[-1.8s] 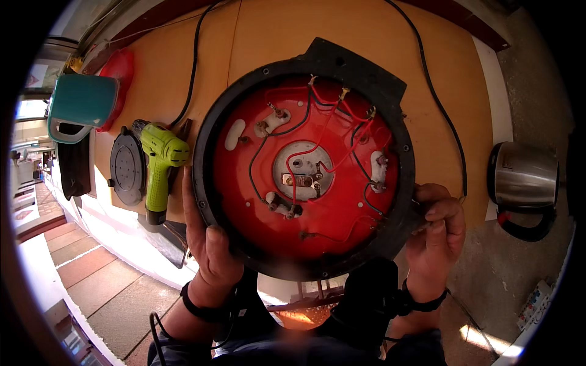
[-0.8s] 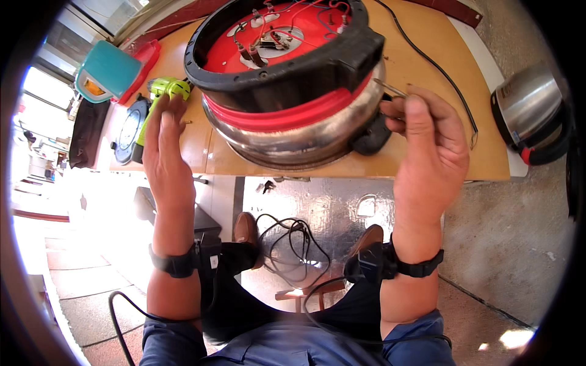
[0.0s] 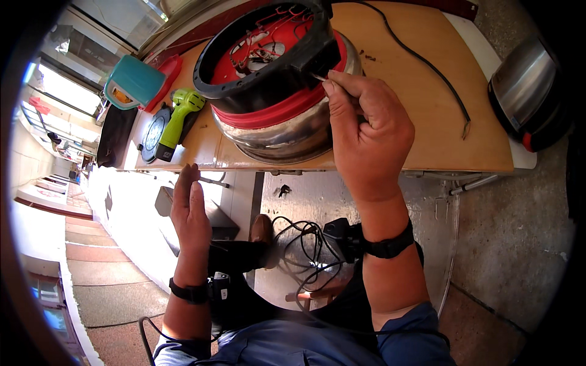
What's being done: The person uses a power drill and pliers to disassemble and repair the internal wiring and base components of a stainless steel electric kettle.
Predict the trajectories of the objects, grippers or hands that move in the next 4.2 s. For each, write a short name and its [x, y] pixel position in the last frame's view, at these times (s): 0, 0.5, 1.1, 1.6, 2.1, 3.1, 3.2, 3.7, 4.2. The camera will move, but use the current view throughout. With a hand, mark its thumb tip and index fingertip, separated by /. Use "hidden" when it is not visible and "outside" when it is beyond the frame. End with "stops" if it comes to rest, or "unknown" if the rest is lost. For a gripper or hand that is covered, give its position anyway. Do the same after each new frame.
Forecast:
thin metal drill bit: [321, 79] [319, 81] [318, 80] [321, 81] [321, 81] [331, 82] [335, 81] [366, 82] [378, 84]
left hand: [193, 183]/[185, 165] [207, 192]/[193, 170] [209, 194]/[193, 170] [208, 196]/[192, 173] [207, 196]/[193, 173] [180, 167]/[161, 148] [173, 151]/[154, 132] [188, 129]/[171, 113] [178, 139]/[160, 122]
right hand: [329, 87]/[334, 79] [328, 92]/[328, 80] [325, 92]/[328, 83] [325, 92]/[330, 83] [324, 88]/[330, 84] [334, 93]/[337, 84] [337, 92]/[342, 83] [371, 91]/[375, 83] [382, 92]/[370, 74]

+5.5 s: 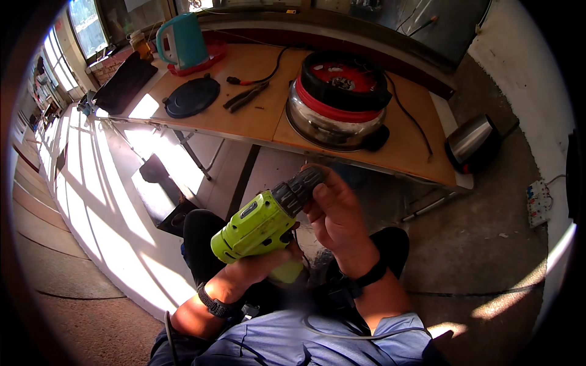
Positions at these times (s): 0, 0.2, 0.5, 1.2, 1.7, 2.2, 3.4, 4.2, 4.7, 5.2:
lime green cordless drill: [264, 222] [265, 224] [268, 228] [302, 246] [304, 240] [305, 247] [300, 255] [311, 290] stops
thin metal drill bit: [307, 165] [307, 169] hidden hidden hidden hidden [284, 211] [296, 248] stops
left hand: [286, 257]/[292, 223] [286, 259]/[294, 227] [276, 265]/[302, 238] [288, 248]/[286, 219] [292, 236]/[285, 211] [294, 245]/[287, 216] [274, 208]/[278, 205] [294, 245]/[290, 241] [286, 250]/[288, 245] [288, 249]/[288, 245]
right hand: [318, 189]/[306, 168] [323, 192]/[308, 168] [285, 223]/[275, 184] [272, 241]/[276, 220] [276, 226]/[283, 209] [279, 234]/[284, 217] [281, 235]/[285, 224] [279, 273]/[286, 255] [292, 266]/[284, 256] [290, 268]/[288, 253]

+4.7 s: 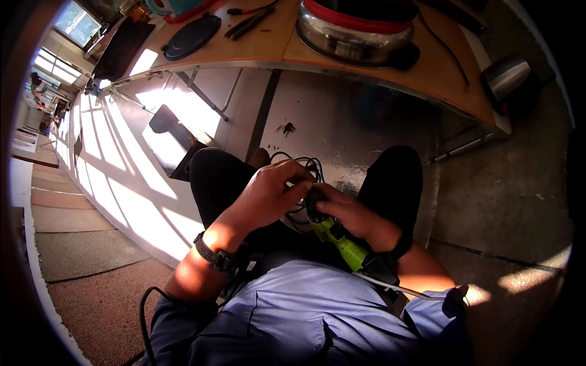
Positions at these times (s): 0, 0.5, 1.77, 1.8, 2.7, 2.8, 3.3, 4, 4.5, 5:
lime green cordless drill: [335, 234] [336, 233] [336, 236] [336, 236] [337, 236] [337, 234] [336, 232] [341, 238] [355, 236] [356, 242]
thin metal drill bit: [312, 186] [314, 184] hidden hidden hidden hidden [319, 177] [319, 185] [321, 187] [330, 187]
left hand: [305, 184]/[307, 179] [307, 183]/[308, 179] [309, 185]/[308, 180] [310, 184]/[309, 179] [304, 181]/[304, 179] [304, 181]/[303, 180] [312, 181]/[310, 176] [316, 186]/[305, 179] [341, 200]/[313, 186] [339, 204]/[315, 184]
right hand: [313, 205]/[305, 193] [311, 207]/[309, 189] [309, 207]/[307, 189] [309, 206]/[306, 189] [308, 207]/[306, 183] [307, 207]/[306, 184] [308, 204]/[306, 186] [304, 217]/[311, 201] [317, 202]/[328, 184] [314, 213]/[321, 188]

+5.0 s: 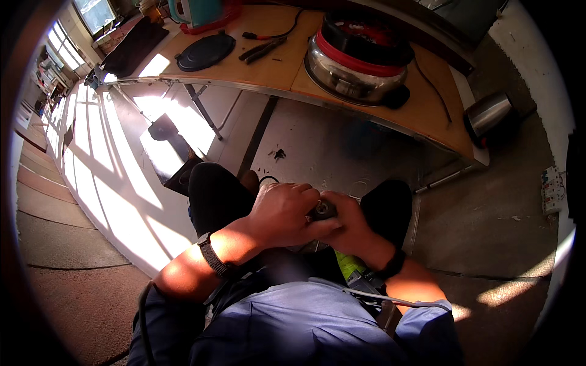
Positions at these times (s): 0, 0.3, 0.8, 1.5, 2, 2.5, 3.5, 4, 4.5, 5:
lime green cordless drill: [344, 256] [338, 211] [318, 158] [244, 142] [240, 139] [247, 135] [301, 123] [308, 112] stops
thin metal drill bit: [323, 207] [382, 147] [390, 120] [308, 111] [305, 107] [312, 94] [343, 60] [345, 52] stops
left hand: [331, 221]/[309, 204] [302, 219]/[315, 186] [297, 175]/[325, 177] [240, 164]/[252, 145] [241, 161]/[248, 143] [256, 158]/[253, 133] [310, 140]/[308, 123] [322, 138]/[326, 119] [323, 133]/[328, 115] [324, 135]/[329, 115]
right hand: [307, 229]/[315, 208] [340, 167]/[342, 166] [348, 122]/[337, 113] [408, 73]/[398, 46] [415, 78]/[407, 53] [388, 77]/[390, 54] [360, 59]/[367, 41] stops

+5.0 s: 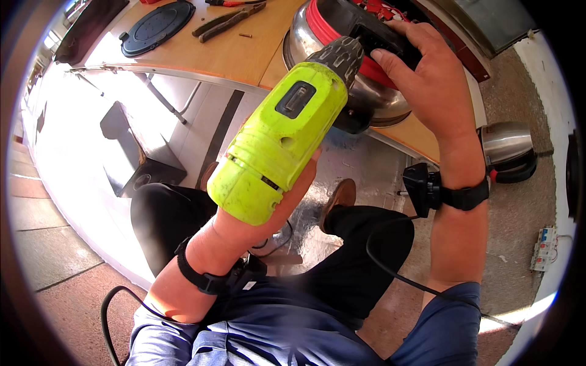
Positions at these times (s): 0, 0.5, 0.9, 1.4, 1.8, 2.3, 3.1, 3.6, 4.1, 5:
steel electric pot with red and black base: [366, 50] [373, 45] [374, 44] [375, 45] stops
left hand: [305, 174]/[317, 143] [318, 167]/[315, 140] [323, 166]/[320, 150] [325, 168]/[320, 147] [326, 172]/[321, 152] [329, 170]/[321, 146] [335, 164]/[326, 135] [340, 165]/[330, 132] [343, 162]/[332, 130] [347, 162]/[338, 132]

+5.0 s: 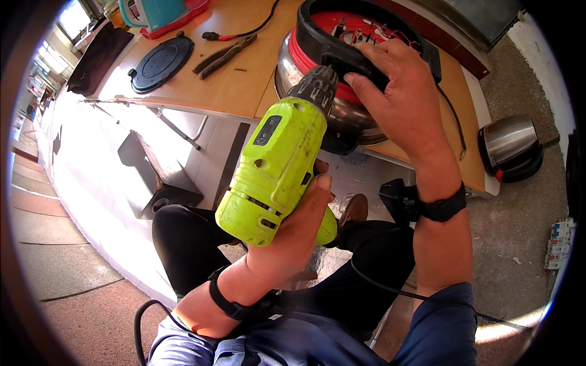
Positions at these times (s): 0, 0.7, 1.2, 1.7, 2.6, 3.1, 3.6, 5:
steel electric pot with red and black base: [354, 64] [355, 53] [356, 46] [356, 47] [354, 80] [352, 82] hidden [349, 87]
lime green cordless drill: [277, 160] [288, 174] [287, 200] [291, 219] [272, 260] [274, 266] [276, 258] [267, 296]
thin metal drill bit: [331, 66] [331, 76] [331, 134] [329, 147] hidden hidden hidden hidden
left hand: [327, 183]/[318, 156] [336, 214]/[326, 164] [323, 236]/[305, 186] [321, 244]/[309, 210] [295, 275]/[287, 255] [294, 267]/[295, 266] [292, 257]/[306, 278] [270, 288]/[289, 323]
right hand: [356, 78]/[362, 48] [358, 88]/[364, 51] [362, 116]/[363, 71] [367, 115]/[360, 73] [375, 99]/[354, 81] [375, 90]/[352, 77] unknown

